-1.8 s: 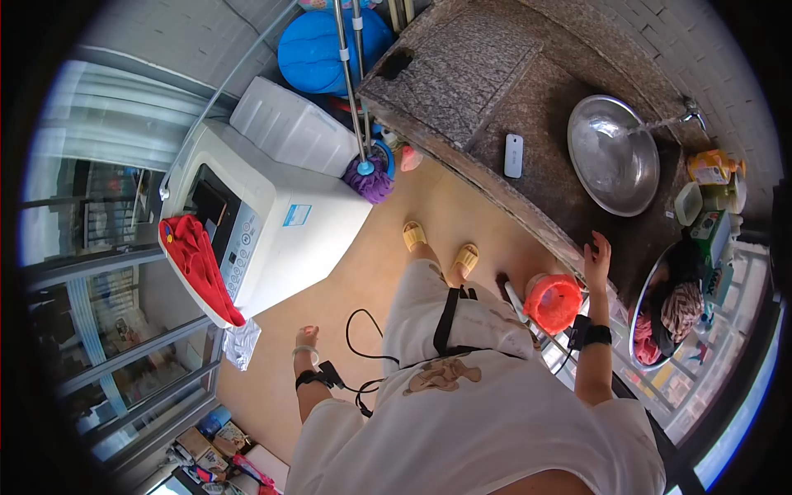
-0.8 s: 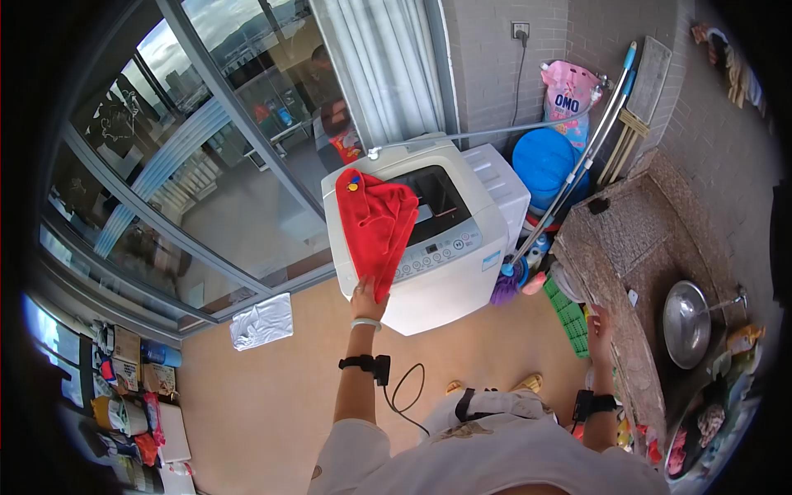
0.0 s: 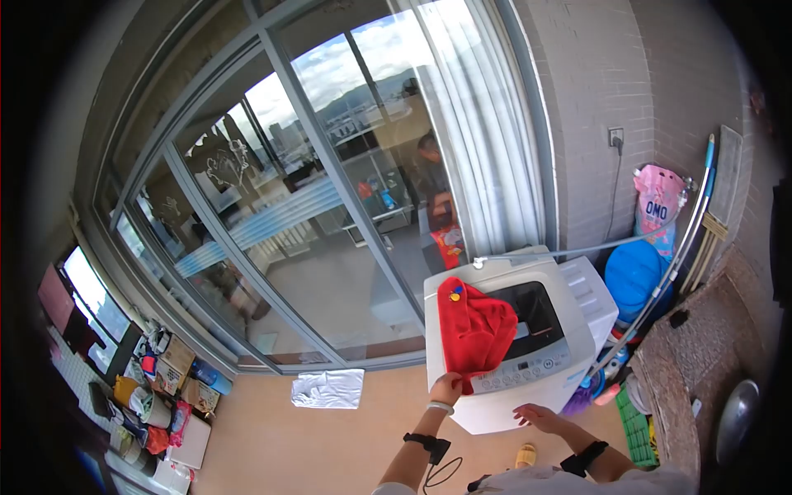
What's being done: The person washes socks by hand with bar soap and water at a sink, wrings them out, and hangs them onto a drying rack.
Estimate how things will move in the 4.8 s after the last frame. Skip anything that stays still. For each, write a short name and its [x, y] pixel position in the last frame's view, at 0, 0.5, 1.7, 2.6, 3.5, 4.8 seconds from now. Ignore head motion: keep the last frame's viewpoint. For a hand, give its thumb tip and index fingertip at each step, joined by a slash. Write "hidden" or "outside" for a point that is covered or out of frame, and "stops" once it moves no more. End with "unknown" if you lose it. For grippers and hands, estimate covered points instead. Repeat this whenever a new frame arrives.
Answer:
left hand: [460, 382]/[459, 377] [472, 342]/[478, 343] [462, 342]/[466, 331] [445, 335]/[458, 329] [469, 338]/[474, 344] [467, 357]/[470, 349]
right hand: [521, 413]/[515, 413] [480, 350]/[472, 349] [477, 350]/[460, 349] [468, 325]/[456, 327] [527, 329]/[536, 322] [492, 375]/[494, 361]

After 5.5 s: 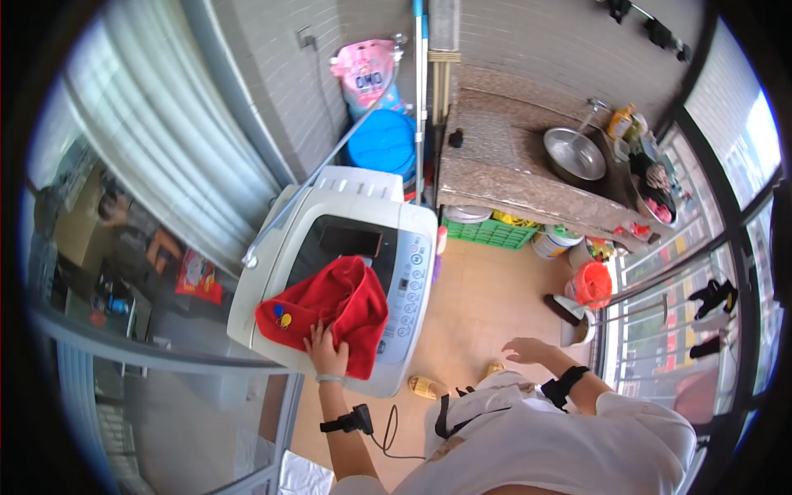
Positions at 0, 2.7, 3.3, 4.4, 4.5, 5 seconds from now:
left hand: [343, 344]/[332, 324] [474, 330]/[457, 299] [414, 366]/[368, 344] [464, 204]/[453, 199] [476, 179]/[467, 173] [459, 139]/[446, 134]
right hand: [509, 359]/[504, 351] [575, 407]/[571, 405] [569, 411]/[565, 412] [596, 247]/[590, 249] [601, 229]/[594, 231] [596, 161]/[588, 162]

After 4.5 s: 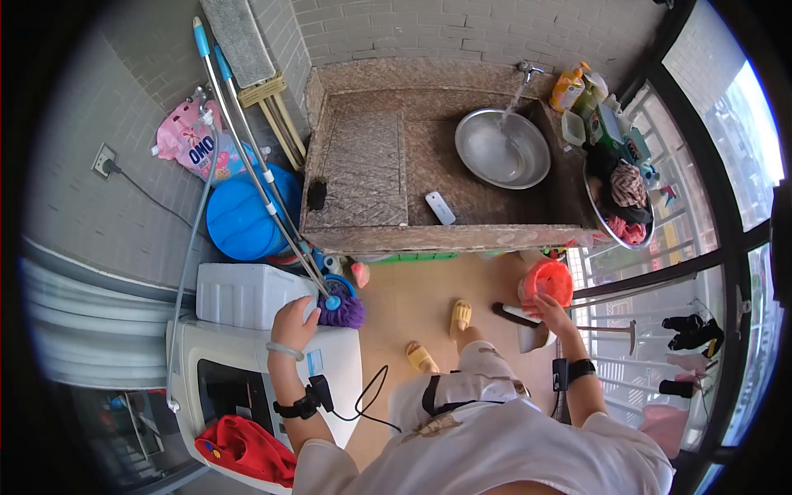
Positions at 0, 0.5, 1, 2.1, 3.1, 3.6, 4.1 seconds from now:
pair of black socks: [317, 194] [317, 194] [336, 171] [382, 156] [366, 130] [370, 153] [363, 128]
left hand: [317, 313]/[309, 299] [319, 198]/[304, 194] [338, 178]/[328, 170] [371, 159]/[363, 156] [357, 120]/[348, 115] [348, 174]/[344, 162] [350, 136]/[347, 136]
right hand: [536, 295]/[526, 296] [535, 161]/[524, 163] [508, 162]/[502, 164] [442, 126]/[432, 134] [383, 132]/[374, 138] [397, 143]/[397, 145] [380, 109]/[377, 106]

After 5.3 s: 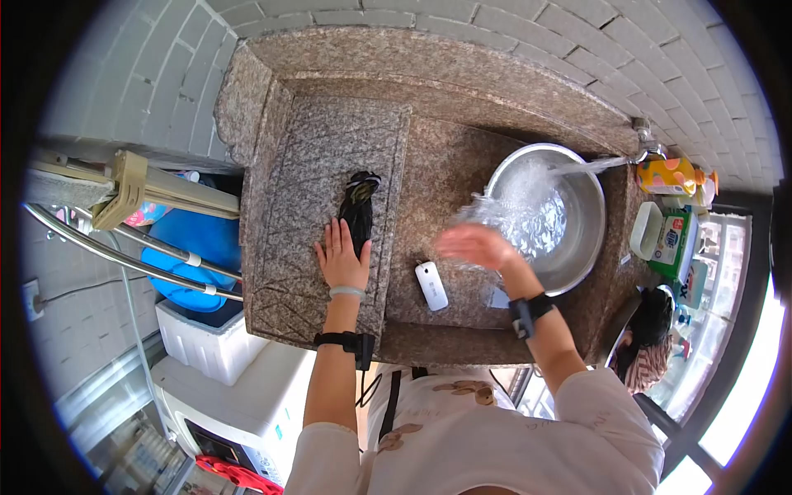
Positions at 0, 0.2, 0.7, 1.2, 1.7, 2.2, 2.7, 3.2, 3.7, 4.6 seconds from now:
pair of black socks: [358, 210] [357, 202] [357, 211] [352, 219] [345, 228] [336, 222] [340, 236] [353, 234] [357, 214] [355, 215]
right hand: [464, 226]/[441, 232] [405, 226]/[388, 223] [530, 212]/[515, 214] [346, 196]/[347, 181] [329, 208]/[337, 204] [319, 216]/[334, 218] [327, 226]/[339, 229] [340, 225]/[346, 216] [547, 220]/[541, 215] [557, 212]/[551, 205]

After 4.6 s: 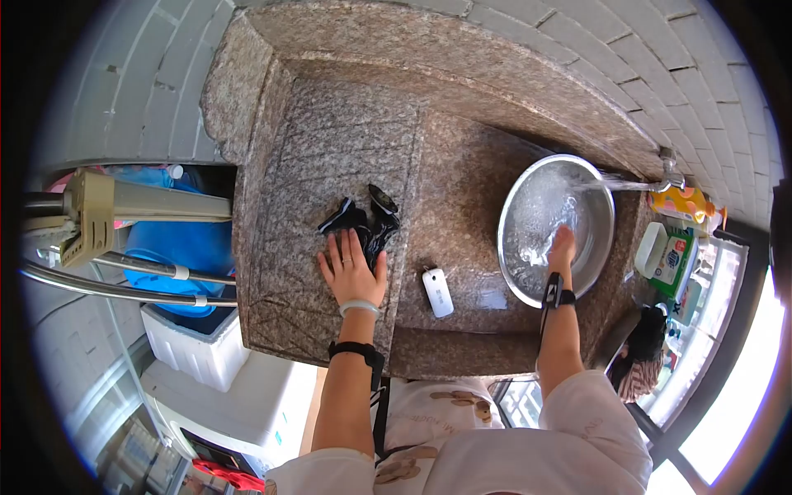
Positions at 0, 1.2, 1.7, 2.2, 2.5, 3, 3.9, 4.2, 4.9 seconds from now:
pair of black socks: [368, 224] [365, 216] hidden hidden hidden [369, 221] [362, 225] [365, 269] [357, 233]
right hand: [570, 225]/[563, 216] [437, 235]/[418, 228] [673, 186]/[680, 184] [673, 176]/[677, 193] [672, 175]/[677, 194] [691, 211]/[673, 205] [358, 215]/[358, 192] [356, 282]/[376, 283] [338, 226]/[354, 232]

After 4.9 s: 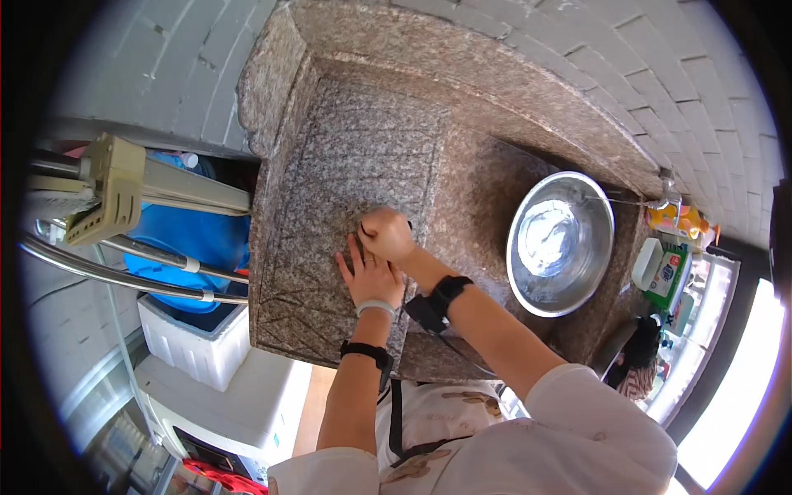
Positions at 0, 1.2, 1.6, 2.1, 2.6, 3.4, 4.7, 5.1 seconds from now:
pair of black socks: [377, 235] [410, 225] [412, 218] [406, 228] [384, 248] hidden [396, 226] [397, 227]
left hand: [395, 262]/[373, 237] [399, 262]/[394, 231] [412, 249]/[388, 221] [414, 262]/[379, 228] [394, 263]/[366, 234] [395, 268]/[370, 232] [399, 258]/[374, 231] [403, 264]/[374, 232]
right hand: [360, 227]/[375, 234] [551, 236]/[541, 231] [490, 220]/[471, 215] [522, 234]/[510, 238] [381, 267]/[388, 259] [369, 251]/[385, 263] [545, 236]/[529, 236] [518, 219]/[508, 210]

